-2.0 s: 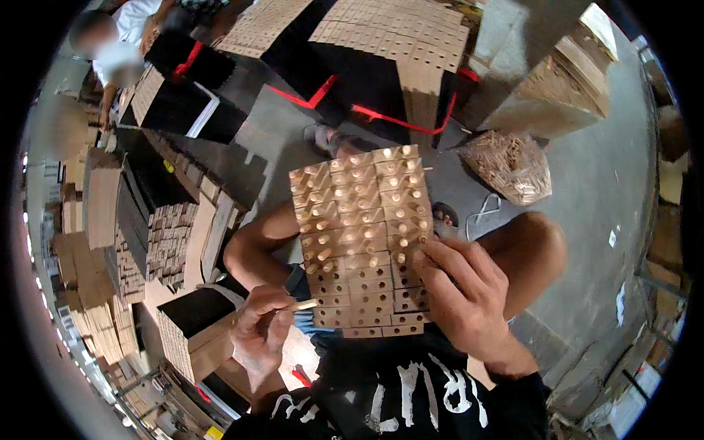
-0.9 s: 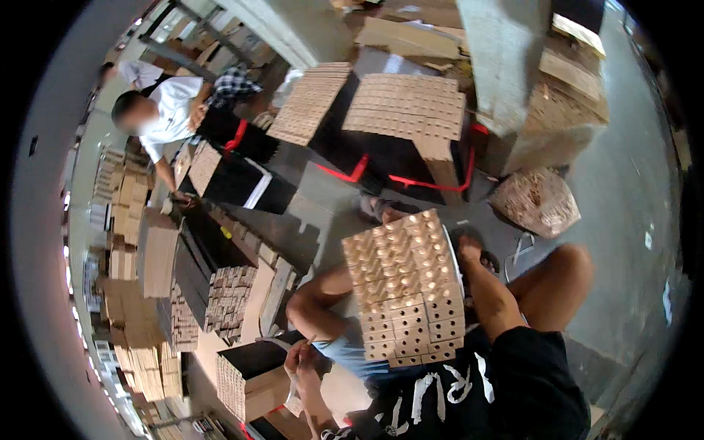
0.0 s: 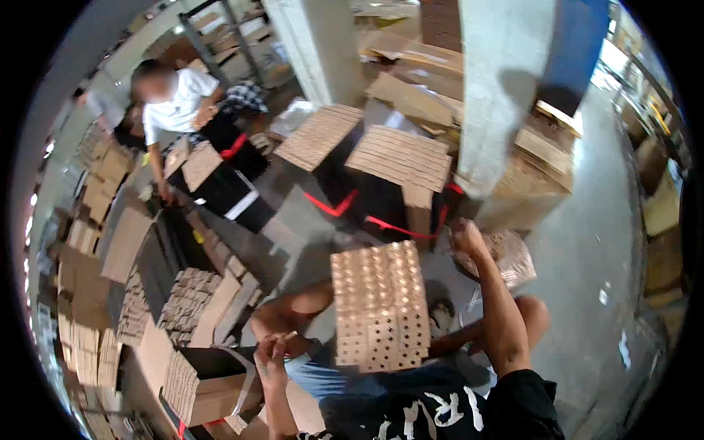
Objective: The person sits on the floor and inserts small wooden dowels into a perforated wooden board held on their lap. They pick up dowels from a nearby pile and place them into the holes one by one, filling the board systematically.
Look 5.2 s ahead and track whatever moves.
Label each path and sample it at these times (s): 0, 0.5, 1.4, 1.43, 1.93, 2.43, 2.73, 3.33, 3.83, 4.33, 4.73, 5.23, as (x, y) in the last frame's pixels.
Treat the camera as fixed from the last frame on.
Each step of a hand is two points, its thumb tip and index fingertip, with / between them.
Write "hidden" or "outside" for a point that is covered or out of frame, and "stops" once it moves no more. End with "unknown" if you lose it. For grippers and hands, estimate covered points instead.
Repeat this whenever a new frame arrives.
wooden dowel: (289, 335) (314, 317) (341, 323) (342, 323) (355, 325) (353, 325) (353, 325) hidden hidden hidden hidden hidden
wooden dowel: hidden (459, 245) (393, 298) (391, 300) (361, 321) (363, 320) hidden hidden hidden hidden hidden hidden
wooden dowel: hidden (474, 259) hidden hidden hidden hidden (424, 320) (391, 328) (370, 317) (376, 324) hidden hidden
left hand: (281, 339)/(284, 338) (297, 321)/(298, 314) (345, 343)/(352, 328) (347, 342)/(353, 328) (360, 326)/(344, 320) (329, 304)/(336, 303) (355, 329)/(340, 311) (353, 320)/(332, 296) (303, 323)/(321, 316) (306, 327)/(312, 316) (292, 329)/(298, 316) (278, 349)/(279, 343)
right hand: (451, 238)/(451, 238) (472, 241)/(467, 231) (377, 322)/(375, 315) (377, 322)/(374, 315) (373, 323)/(365, 316) (377, 327)/(368, 319) (422, 315)/(429, 296) (396, 324)/(408, 315) (380, 337)/(376, 326) (387, 336)/(381, 327) (381, 357)/(375, 337) (493, 241)/(495, 235)

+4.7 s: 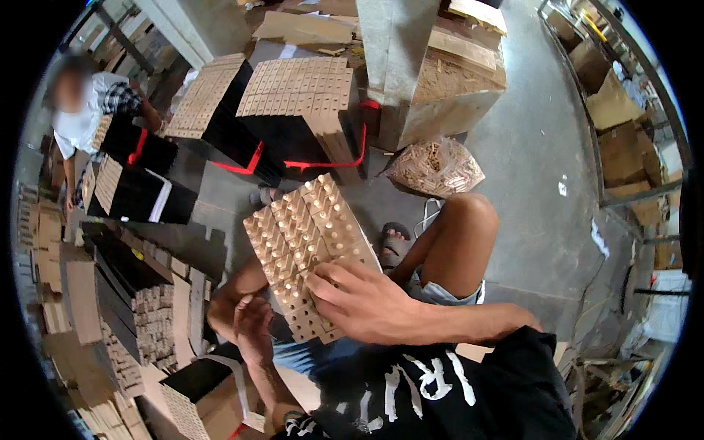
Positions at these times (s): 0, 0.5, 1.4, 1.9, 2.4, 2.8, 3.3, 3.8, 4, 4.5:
handful of wooden dowels: hidden hidden hidden hidden hidden (310, 241) (287, 254) stops
wooden dowel: hidden hidden hidden hidden hidden hidden hidden (374, 285) (361, 267) (332, 274)
left hand: (247, 314)/(249, 298) (250, 336)/(249, 329) (269, 325)/(266, 317) (260, 321)/(246, 316) (238, 334)/(234, 324) (245, 271)/(243, 250) (236, 248)/(254, 209) (238, 203)/(276, 189) (244, 203)/(274, 194) (236, 210)/(272, 197)
right hand: (340, 319)/(324, 300) (429, 151)/(430, 144) (403, 171)/(400, 149) (387, 159)/(386, 144) (496, 96)/(479, 88) (324, 242)/(305, 232) (310, 221)/(290, 214) (359, 279)/(350, 247) (356, 267)/(353, 245) (341, 270)/(335, 263)

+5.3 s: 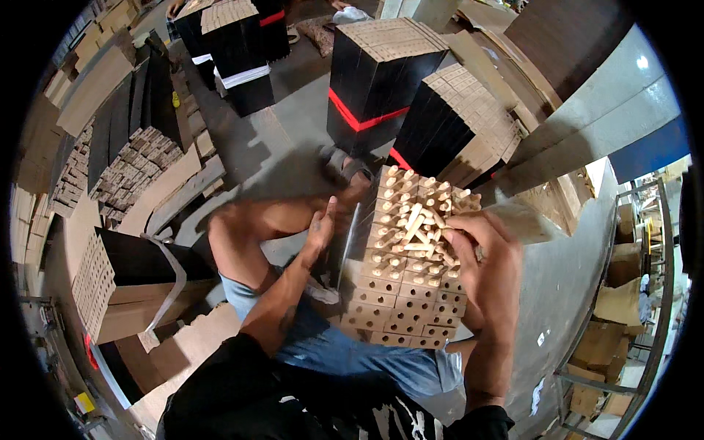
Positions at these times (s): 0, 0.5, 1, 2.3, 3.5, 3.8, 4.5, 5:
wooden dowel: (439, 220) (451, 284) (450, 284) hidden hidden hidden hidden hidden
wooden dowel: hidden hidden hidden (438, 211) (472, 255) (458, 299) hidden hidden
left hand: (335, 199)/(350, 216) (326, 196)/(337, 209) (286, 317)/(304, 273) (307, 274)/(306, 243) (312, 286)/(317, 251) (329, 283)/(327, 247) (383, 287)/(383, 269) (364, 287)/(374, 266)
right hand: (452, 235)/(456, 222) (466, 288)/(469, 279) (463, 286)/(464, 268) (466, 313)/(472, 284) (483, 267)/(488, 254) (476, 303)/(480, 294) (427, 262)/(431, 238) (443, 240)/(450, 218)

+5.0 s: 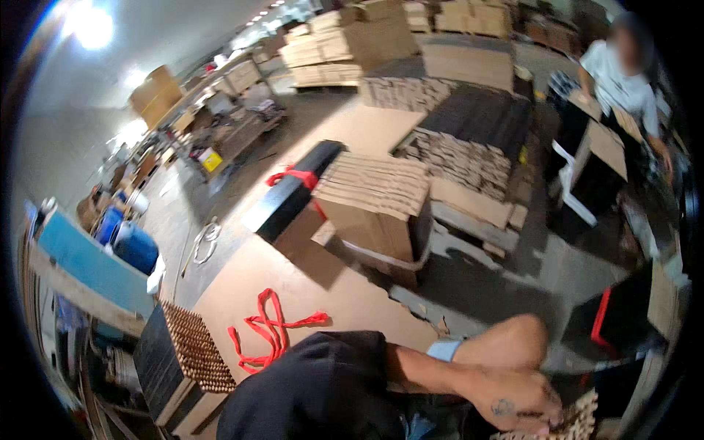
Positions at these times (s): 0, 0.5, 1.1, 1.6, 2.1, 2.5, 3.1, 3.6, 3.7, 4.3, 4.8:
left hand: (542, 433)/(546, 429) (530, 424)/(541, 405) (518, 429)/(534, 409) (520, 427)/(535, 406) (520, 428)/(534, 407) (515, 434)/(536, 413) (510, 428)/(535, 410) (515, 423)/(534, 408) (515, 424)/(536, 409) (507, 432)/(541, 409) (516, 434)/(536, 414)
right hand: outside outside outside outside outside outside outside/(566, 432) outside outside outside outside

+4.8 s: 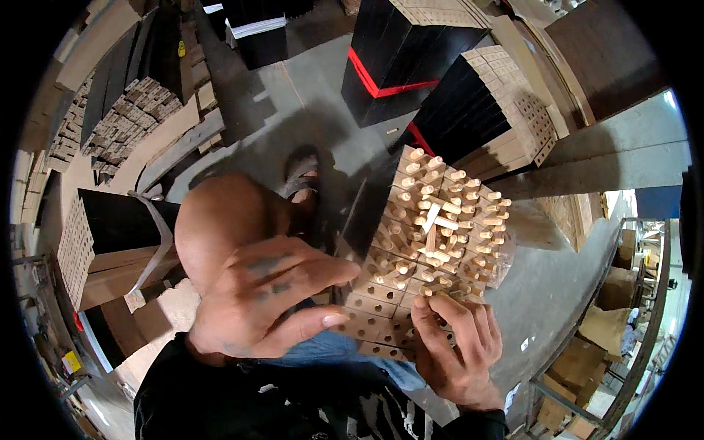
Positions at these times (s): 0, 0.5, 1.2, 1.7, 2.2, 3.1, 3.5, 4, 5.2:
wooden dowel: hidden hidden hidden hidden hidden (458, 340) (405, 299) hidden hidden
wooden dowel: hidden hidden hidden hidden hidden (301, 277) (302, 256) (322, 266) (368, 304)
left hand: (340, 326)/(343, 274) (371, 309)/(391, 275) (361, 345)/(422, 279) (350, 293)/(433, 249) (329, 256)/(372, 228) (266, 263)/(298, 219) (309, 281)/(308, 201) (317, 288)/(322, 258) (312, 269)/(328, 226)
right hand: (430, 324)/(419, 309) (276, 260)/(252, 217) (279, 228)/(257, 193) (328, 222)/(315, 189) (465, 282)/(469, 259) (463, 341)/(468, 330) (417, 321)/(411, 306) (400, 340)/(392, 314) (374, 315)/(384, 306)

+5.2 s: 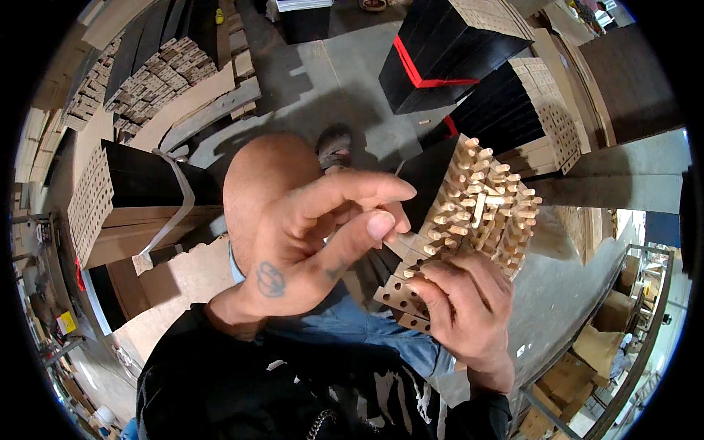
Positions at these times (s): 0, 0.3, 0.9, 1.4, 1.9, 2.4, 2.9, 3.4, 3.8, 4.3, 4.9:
wooden dowel: hidden hidden hidden hidden (454, 309) (485, 303) (492, 310) (501, 318) (510, 327) (454, 297) hidden
left hand: (388, 226)/(403, 188) (378, 234)/(399, 192) (502, 172)/(487, 162) (543, 234)/(530, 214) (547, 248)/(539, 228) (509, 193)/(502, 175) unknown
right hand: (417, 286)/(429, 277) (402, 295)/(410, 283) (433, 173)/(443, 164) (496, 268)/(491, 265) (461, 310)/(457, 311) (488, 305)/(485, 307) (470, 303)/(472, 304) (472, 305)/(475, 302) (517, 322)/(519, 313) (463, 309)/(475, 298) (447, 327)/(452, 300)

